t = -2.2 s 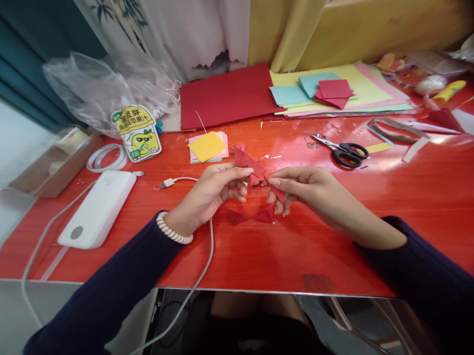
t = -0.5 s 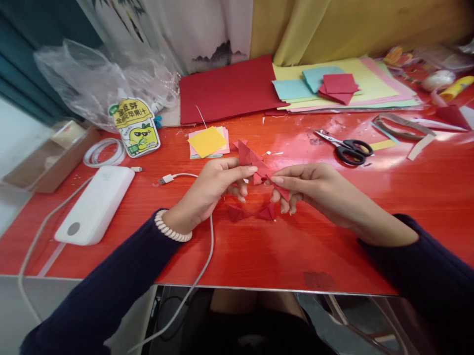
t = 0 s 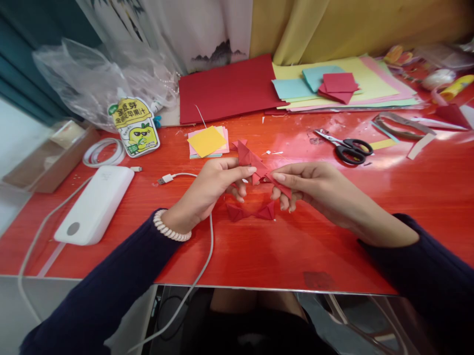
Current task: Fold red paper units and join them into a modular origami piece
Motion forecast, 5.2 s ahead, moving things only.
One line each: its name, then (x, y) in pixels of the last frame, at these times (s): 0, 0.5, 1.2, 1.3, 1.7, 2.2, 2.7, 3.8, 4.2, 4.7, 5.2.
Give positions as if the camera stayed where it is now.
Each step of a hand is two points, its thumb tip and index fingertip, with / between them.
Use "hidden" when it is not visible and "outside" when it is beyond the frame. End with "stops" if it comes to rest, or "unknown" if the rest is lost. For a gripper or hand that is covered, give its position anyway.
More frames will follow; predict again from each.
chain of joined red origami units: (260, 168) (260, 170) (259, 172) (259, 168) (258, 169) (260, 175) (247, 145) (245, 144) (252, 152) (263, 174) (251, 179)
folded red paper triangle unit: (265, 211) (265, 211) (265, 211) (265, 211) (265, 211) (265, 211) (265, 211) (270, 196) (294, 156) (293, 156) (291, 164)
left hand: (260, 170)/(252, 178) (259, 171)/(254, 180) (262, 173)/(256, 184) (261, 171)/(254, 182) (261, 171)/(256, 181) (255, 166)/(252, 166) (237, 141)/(240, 151) (231, 147)/(239, 135) (237, 155)/(248, 144) (260, 181)/(258, 175) (263, 174)/(258, 177)
right hand: (271, 177)/(271, 187) (272, 176)/(267, 181) (265, 176)/(256, 172) (266, 172)/(259, 182) (263, 178)/(270, 196) (267, 173)/(275, 188) (276, 166)/(282, 164) (264, 203)/(269, 202) (284, 160)/(294, 148) (281, 163)/(279, 165) (290, 156)/(286, 163)

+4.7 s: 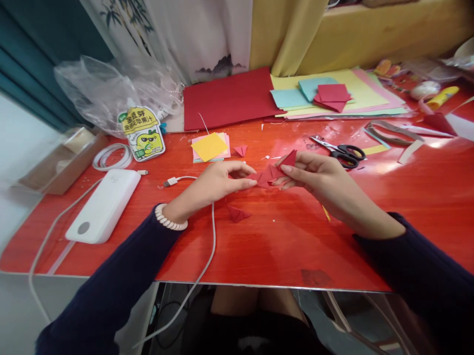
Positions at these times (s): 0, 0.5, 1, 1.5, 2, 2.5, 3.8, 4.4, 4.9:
chain of joined red origami units: (262, 177) (251, 181) (246, 180) (246, 185) (247, 188) (251, 173) (254, 184) (251, 185) (253, 178)
folded red paper triangle unit: (288, 161) (287, 168) (279, 174) (275, 177) (279, 176) (300, 165) (276, 183) (275, 177) (286, 173)
left hand: (259, 183)/(258, 178) (262, 177)/(257, 180) (259, 168)/(255, 166) (259, 171)/(266, 171) (262, 174)/(265, 169) (264, 178)/(268, 168) (260, 187)/(268, 181) (258, 187)/(260, 185) (254, 178)/(257, 179)
right hand: (278, 167)/(277, 169) (286, 160)/(283, 167) (272, 182)/(268, 177) (273, 180)/(269, 180) (274, 179)/(272, 181) (283, 173)/(288, 171) (264, 191)/(283, 206) (269, 186)/(272, 188) (284, 176)/(279, 176)

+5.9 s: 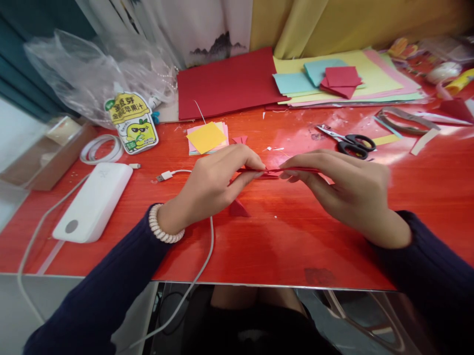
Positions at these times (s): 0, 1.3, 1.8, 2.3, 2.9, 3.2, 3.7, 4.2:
chain of joined red origami units: (253, 171) (254, 171) (256, 173) (258, 175) (253, 176) (252, 176) (252, 175) (263, 148)
folded red paper triangle unit: (290, 170) (293, 172) (292, 171) (293, 169) (285, 170) (280, 168) (277, 167) (299, 128)
left hand: (258, 171)/(263, 173) (258, 171)/(262, 174) (259, 174)/(266, 177) (262, 175)/(267, 179) (260, 177)/(264, 176) (261, 175)/(261, 175) (259, 167)/(258, 171) (250, 156)/(245, 153)
right hand: (300, 170)/(278, 174) (303, 170)/(284, 173) (300, 169)/(282, 172) (294, 170)/(285, 170) (274, 181)/(272, 184) (275, 172)/(278, 181) (271, 171)/(276, 182) (292, 146)/(288, 149)

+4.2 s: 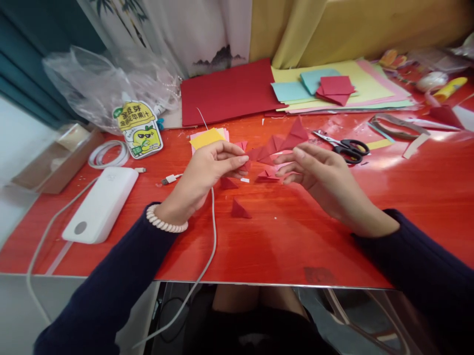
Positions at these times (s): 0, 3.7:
chain of joined red origami units: (263, 153) (239, 134)
folded red paper triangle unit: (295, 135) (258, 106)
left hand: (250, 161)/(246, 157) (234, 151)/(236, 137)
right hand: (290, 151)/(286, 153) (264, 244)/(246, 220)

